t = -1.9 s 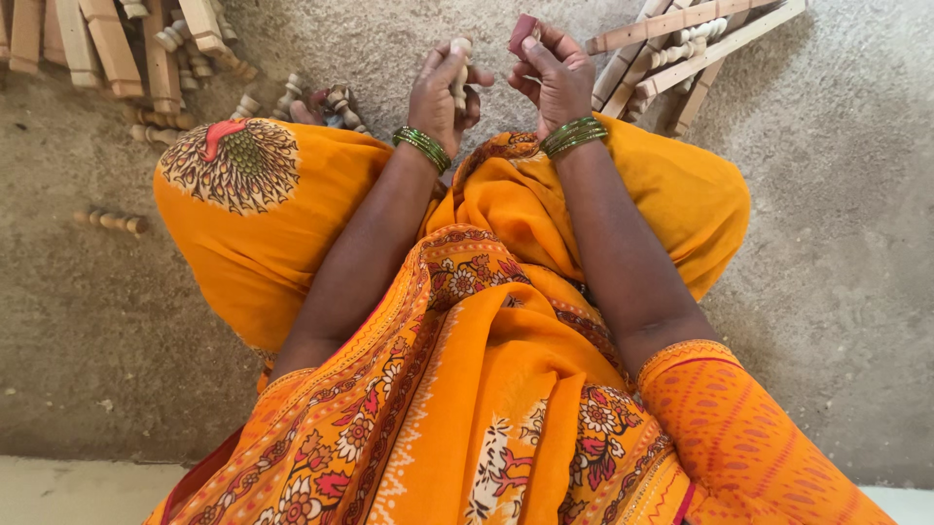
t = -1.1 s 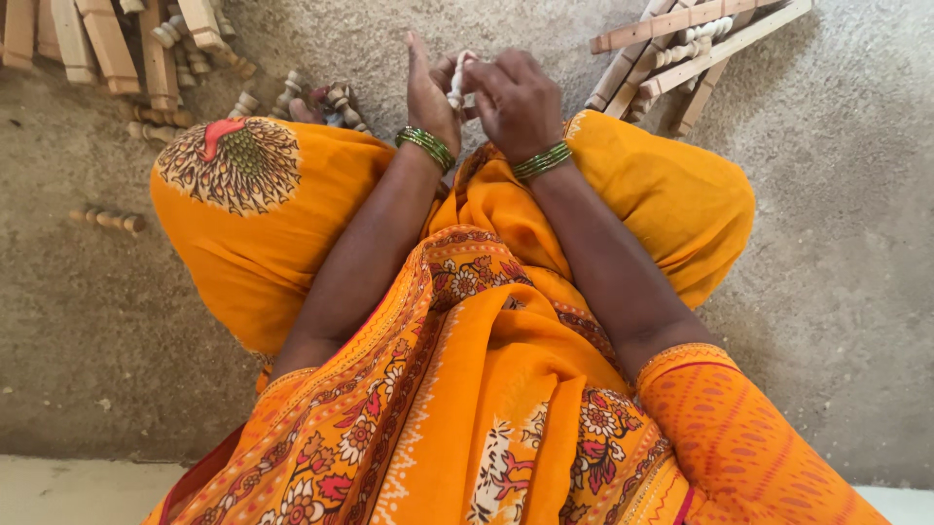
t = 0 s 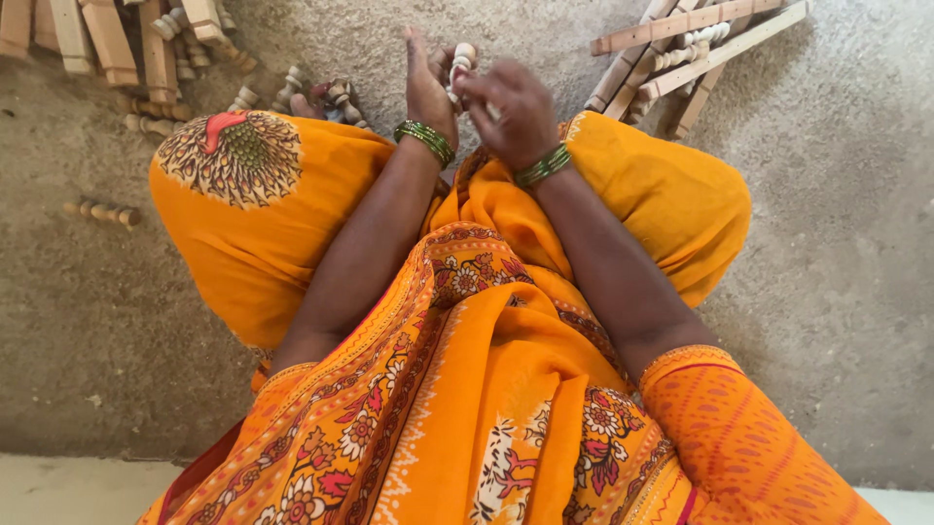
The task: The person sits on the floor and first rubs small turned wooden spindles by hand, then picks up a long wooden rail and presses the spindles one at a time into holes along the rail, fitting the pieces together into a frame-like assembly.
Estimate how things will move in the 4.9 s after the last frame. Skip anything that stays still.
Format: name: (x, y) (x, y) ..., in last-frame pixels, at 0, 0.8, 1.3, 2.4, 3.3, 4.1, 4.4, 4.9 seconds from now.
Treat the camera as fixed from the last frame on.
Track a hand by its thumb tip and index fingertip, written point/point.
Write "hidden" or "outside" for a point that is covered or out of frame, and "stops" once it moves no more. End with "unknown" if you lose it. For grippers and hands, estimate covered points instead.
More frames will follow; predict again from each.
folded dark red sandpaper: (458, 88) (527, 39) (459, 96) hidden (453, 92) (517, 40) (520, 41) (455, 83)
left hand: (402, 31)/(465, 48) (461, 55)/(471, 37) (401, 25)/(456, 45) (405, 33)/(466, 53) (392, 33)/(452, 39) (457, 36)/(481, 49) (453, 51)/(462, 31) (387, 37)/(460, 51)
right hand: (472, 93)/(468, 85) (534, 46)/(537, 30) (465, 91)/(462, 90) (473, 94)/(471, 87) (468, 108)/(457, 97) (525, 48)/(524, 34) (526, 51)/(526, 35) (464, 92)/(456, 86)

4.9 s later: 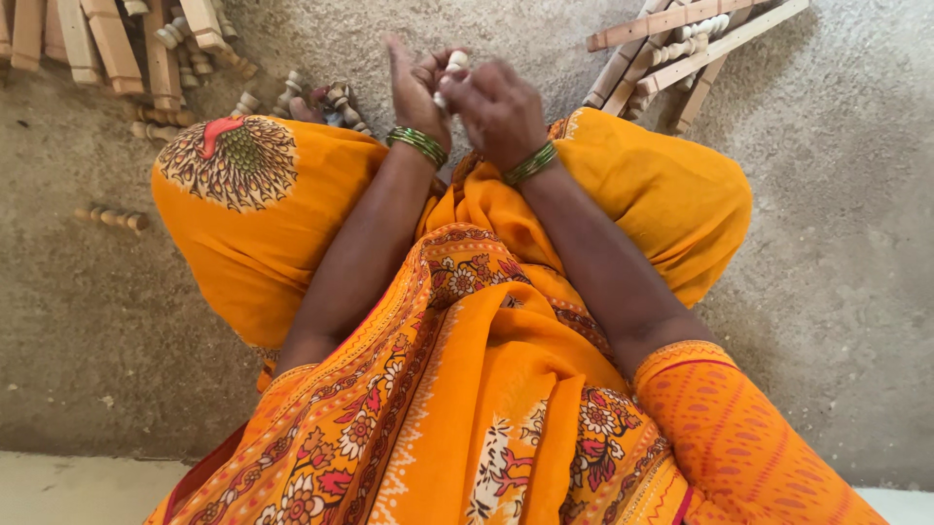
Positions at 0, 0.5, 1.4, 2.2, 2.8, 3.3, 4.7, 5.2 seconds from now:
small pale turned wooden spindle: (450, 80) (447, 81) (445, 86) (449, 92) (433, 72) (441, 75) (451, 59) (502, 38)
folded dark red sandpaper: (448, 82) hidden hidden (532, 34) hidden hidden hidden hidden
left hand: (381, 39)/(454, 50) (388, 33)/(461, 54) (392, 34)/(464, 57) (459, 40)/(461, 60) (378, 28)/(437, 40) (384, 38)/(445, 47) (453, 32)/(458, 32) unknown
right hand: (458, 91)/(449, 85) (468, 80)/(458, 70) (470, 84)/(459, 82) (532, 43)/(538, 27) (452, 108)/(443, 108) (457, 105)/(449, 94) (466, 78)/(462, 75) (524, 5)/(515, 2)

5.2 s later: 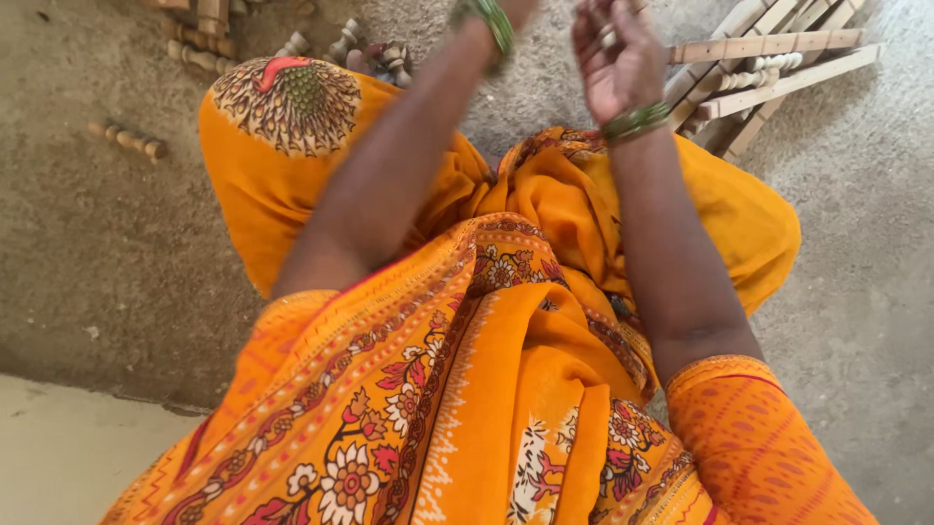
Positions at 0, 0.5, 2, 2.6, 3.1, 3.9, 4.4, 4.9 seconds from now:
small pale turned wooden spindle: (609, 36) hidden outside stops
right hand: (621, 3)/outside (846, 10)/outside outside (573, 23)/(567, 24) outside (552, 19)/(555, 18) outside outside

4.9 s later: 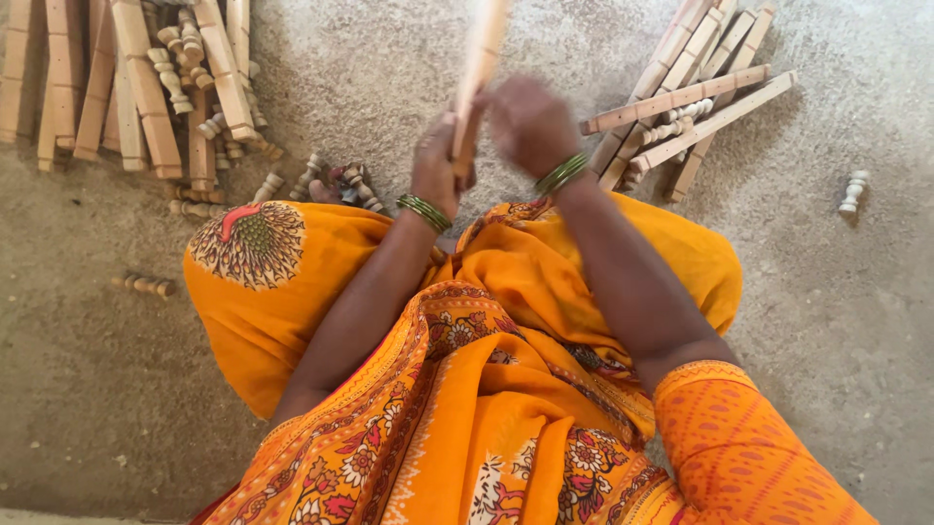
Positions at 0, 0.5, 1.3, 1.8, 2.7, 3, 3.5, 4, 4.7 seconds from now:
folded dark red sandpaper: hidden hidden hidden (559, 40) (516, 67) (434, 149) (499, 76) (544, 46) (449, 160)
long grooved wooden rail: (483, 55) (483, 57) (479, 57) (541, 83) (515, 73) (433, 59) (502, 69) (522, 80) (474, 63)
left hand: (447, 121)/(465, 110) (445, 114)/(466, 109) (445, 117)/(465, 116) (483, 136)/(500, 121) (466, 124)/(483, 111) (418, 111)/(439, 106) (459, 122)/(476, 107) (499, 144)/(494, 113) (443, 119)/(465, 106)
right hand: (495, 96)/(490, 104) (492, 102)/(484, 110) (479, 117)/(471, 117) (552, 57)/(545, 51) (522, 77)/(512, 72) (450, 149)/(444, 146) (507, 85)/(497, 83) (542, 60)/(534, 53) (467, 170)/(458, 158)

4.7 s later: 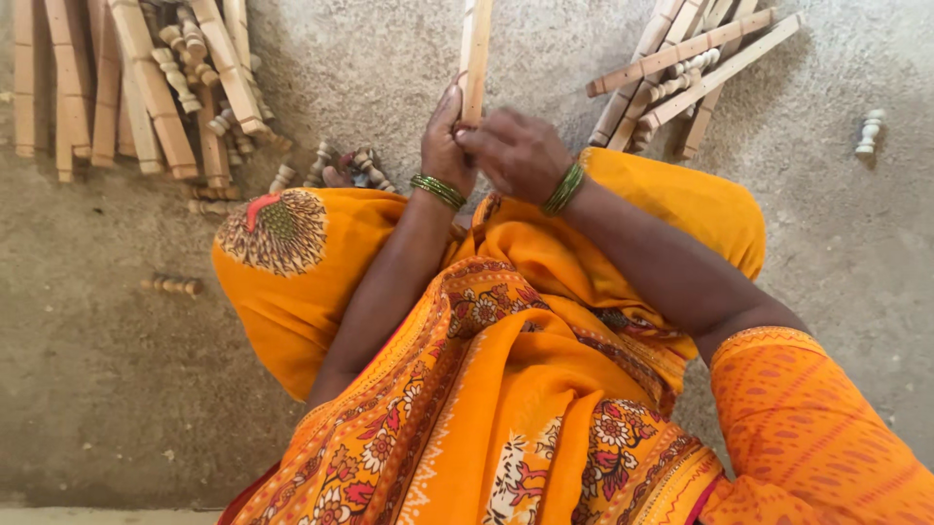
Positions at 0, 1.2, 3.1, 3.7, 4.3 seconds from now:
long grooved wooden rail: (477, 32) (484, 24) (544, 48) (475, 34) (487, 33)
left hand: (451, 92)/(471, 78) (453, 85)/(469, 73) (518, 127)/(516, 97) (452, 89)/(467, 75) (462, 94)/(473, 79)
right hand: (481, 140)/(471, 129) (481, 114)/(479, 113) unknown

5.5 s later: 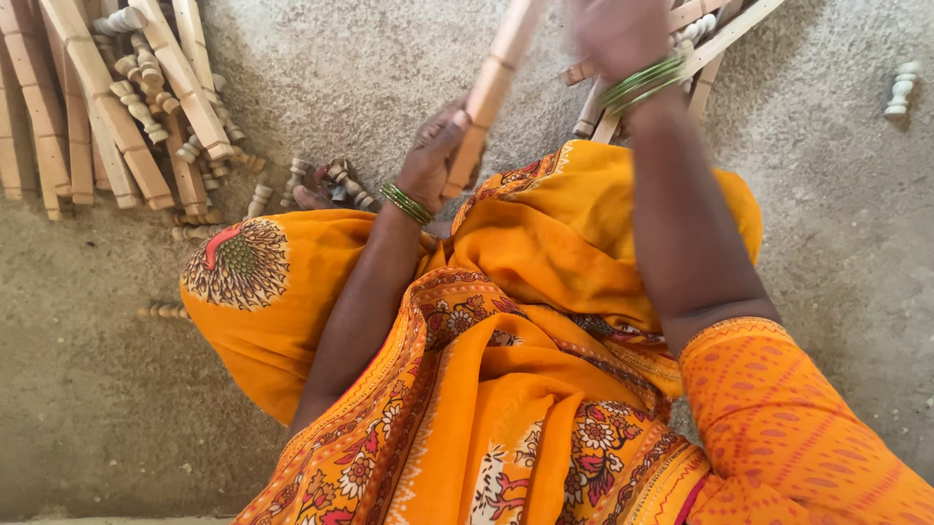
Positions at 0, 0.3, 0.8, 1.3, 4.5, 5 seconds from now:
long grooved wooden rail: (505, 52) (425, 38) (456, 39) (494, 50) (531, 67) (445, 42)
left hand: (460, 117)/(478, 95) (406, 100)/(430, 87) (429, 101)/(451, 87) (449, 113)/(467, 89) (475, 125)/(488, 97) (419, 97)/(435, 71)
right hand: (581, 0)/(568, 9) (437, 157)/(440, 150) (479, 94)/(471, 99) unknown

